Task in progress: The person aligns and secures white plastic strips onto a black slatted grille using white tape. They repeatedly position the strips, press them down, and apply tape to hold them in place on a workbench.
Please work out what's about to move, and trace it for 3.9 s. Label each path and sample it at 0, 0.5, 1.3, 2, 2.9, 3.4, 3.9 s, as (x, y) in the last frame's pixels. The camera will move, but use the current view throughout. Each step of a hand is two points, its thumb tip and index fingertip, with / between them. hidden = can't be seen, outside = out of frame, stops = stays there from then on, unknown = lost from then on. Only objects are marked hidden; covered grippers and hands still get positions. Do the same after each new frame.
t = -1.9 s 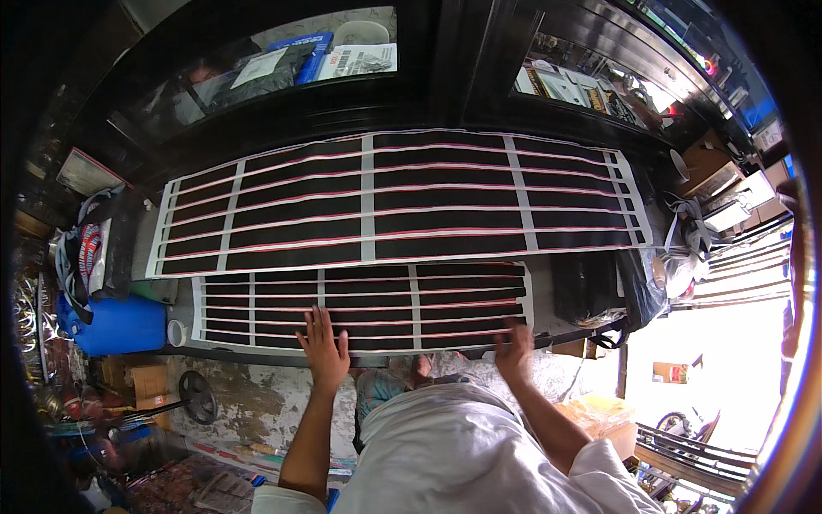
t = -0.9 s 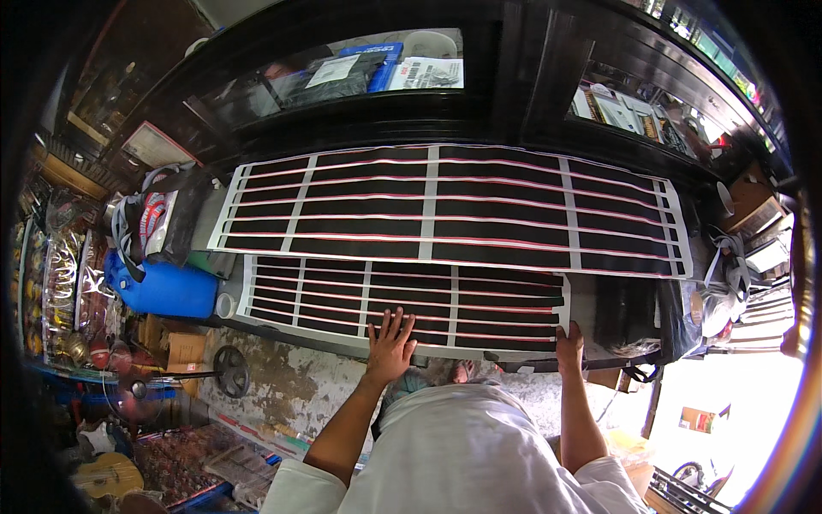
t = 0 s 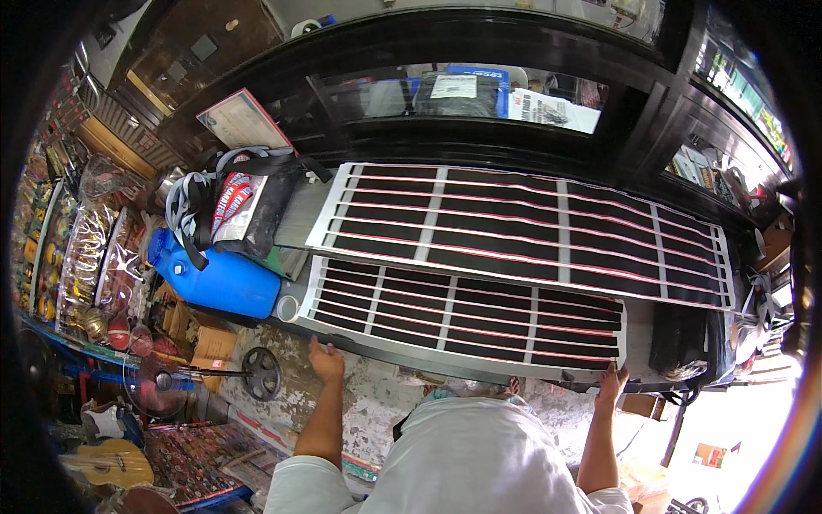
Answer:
roll of white masking tape: (286, 308) (293, 316) (295, 305) (418, 370) (521, 390) (521, 390) (528, 388)
left hand: (330, 345)/(312, 334) (295, 328)/(290, 323) (307, 308)/(293, 314) (401, 373)/(397, 349) (507, 381)/(508, 362) (506, 380)/(508, 362) (508, 383)/(514, 356)
right hand: (610, 361)/(617, 360) (562, 430)/(578, 421) (529, 436)/(541, 430) (599, 389)/(609, 382) (599, 367)/(606, 362) (600, 365)/(606, 359) (605, 359)/(612, 353)

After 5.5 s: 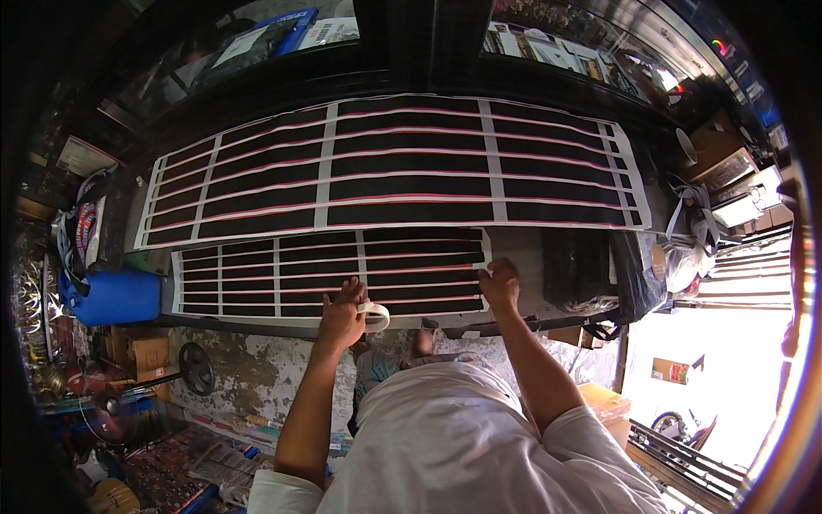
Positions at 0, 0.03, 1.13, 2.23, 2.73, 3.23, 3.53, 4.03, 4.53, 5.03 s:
roll of white masking tape: (374, 316) (374, 315) (371, 295) (369, 284) (374, 281) (395, 284) (401, 283) (405, 283) (416, 282) (404, 276)
left hand: (363, 307)/(360, 283) (364, 306)/(361, 282) (358, 287)/(361, 264) (355, 275)/(360, 253) (363, 269)/(363, 251) (389, 271)/(391, 251) (393, 271)/(396, 253) (395, 274)/(399, 252) (409, 268)/(410, 248) (393, 263)/(393, 245)
right hand: (478, 269)/(488, 267) (479, 267)/(490, 265) (475, 255)/(482, 258) (478, 240)/(482, 242) (481, 244)/(486, 241) stops

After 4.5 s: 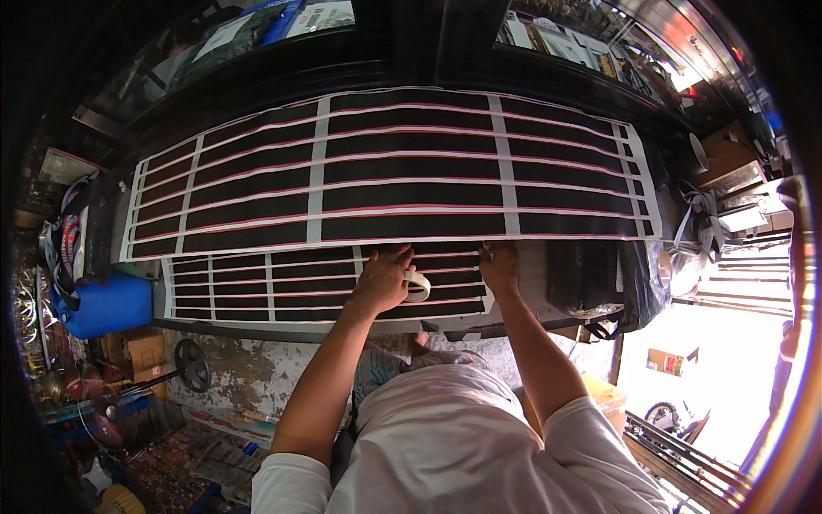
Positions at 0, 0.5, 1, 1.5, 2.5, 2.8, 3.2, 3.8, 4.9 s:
roll of white masking tape: (416, 287) (403, 280) (369, 276) (367, 278) (430, 319) (430, 318) (437, 327) (479, 328) (472, 352)
left hand: (408, 272)/(410, 251) (391, 267)/(392, 247) (356, 267)/(357, 250) (354, 269)/(356, 253) (434, 319)/(430, 308) (435, 329)/(435, 319) (448, 341)/(440, 333) (486, 349)/(493, 344) (474, 329)/(474, 343)
right hand: (481, 248)/(488, 246) (480, 249)/(487, 243) (480, 236)/(492, 223) (479, 233)/(494, 220) (446, 320)/(444, 308) (446, 318)/(449, 300) (446, 317)/(452, 310) (463, 222)/(467, 203) (458, 200)/(464, 189)

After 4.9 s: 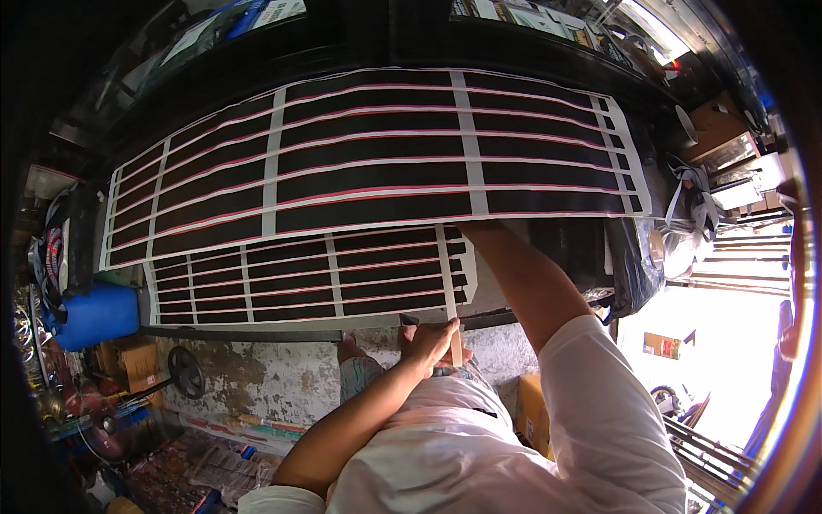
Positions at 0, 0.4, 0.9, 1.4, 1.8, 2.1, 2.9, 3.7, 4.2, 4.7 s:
roll of white masking tape: (456, 344) (453, 349) (451, 349) (452, 347) (453, 352) (457, 355) (462, 354) (476, 360) (314, 392) (220, 368)
left hand: (457, 320)/(459, 335) (455, 321)/(451, 336) (453, 317)/(454, 341) (454, 316)/(457, 338) (459, 325)/(452, 327) (460, 324)/(453, 325) (465, 325)/(459, 330) (494, 359)/(492, 348) (323, 394)/(326, 390) (247, 378)/(251, 362)
right hand: (434, 186)/(440, 174) (430, 190)/(437, 179) (438, 222)/(445, 210) (455, 313)/(455, 304) (442, 300)/(439, 295) (437, 302)/(433, 295) (454, 308)/(450, 302) (457, 312)/(459, 300) (424, 359)/(439, 361) (253, 360)/(254, 332)

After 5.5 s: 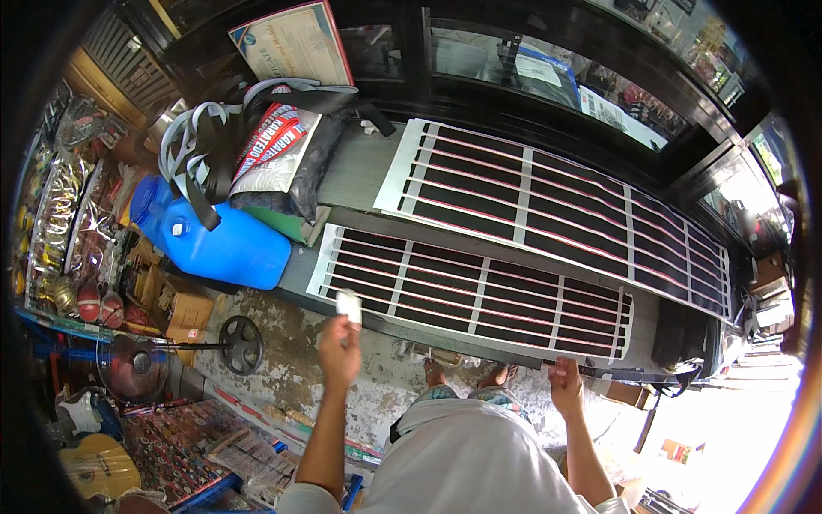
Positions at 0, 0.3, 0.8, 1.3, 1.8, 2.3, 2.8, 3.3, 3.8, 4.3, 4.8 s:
roll of white masking tape: (348, 308) (304, 269) (314, 277) stops
left hand: (354, 325)/(349, 320) (307, 281)/(304, 278) (378, 301)/(367, 282) (542, 369)/(539, 341) (561, 364)/(563, 345) (578, 360)/(582, 345) (585, 369)/(586, 350) (584, 367)/(585, 350) (585, 373)/(589, 355) (589, 372)/(589, 354) (592, 375)/(594, 354)
right hand: (553, 370)/(559, 361) (537, 424)/(542, 417) (556, 429)/(555, 428) (615, 365)/(620, 360) (610, 362)/(617, 350) (610, 360)/(616, 348) stops

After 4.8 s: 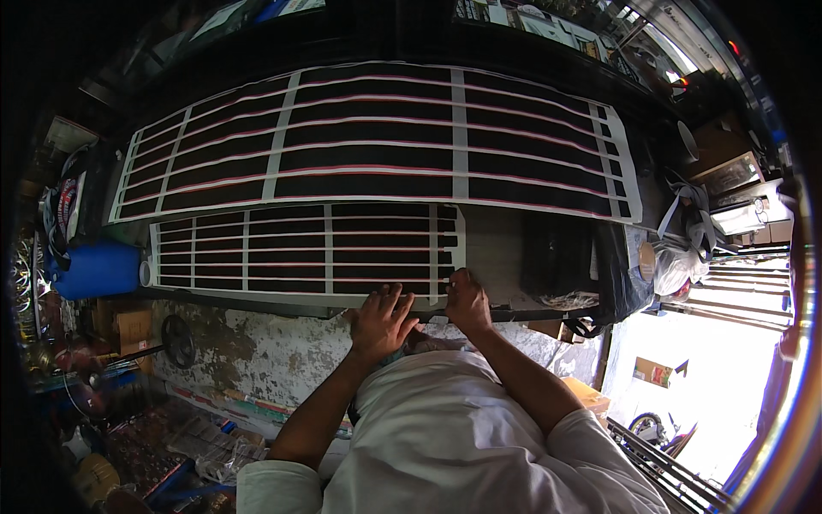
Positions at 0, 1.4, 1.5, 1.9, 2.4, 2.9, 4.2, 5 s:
left hand: (416, 320)/(411, 292) (420, 321)/(422, 297) (420, 321)/(422, 297) (412, 310)/(410, 287) (334, 281)/(326, 265) (338, 285)/(326, 265) (364, 279)/(359, 269) (380, 279)/(360, 268)
right hand: (451, 287)/(454, 281) (435, 299)/(434, 291) (435, 299)/(434, 291) (458, 287)/(461, 276) (452, 276)/(458, 268) (455, 276)/(460, 265) (453, 273)/(459, 265) (452, 279)/(452, 268)

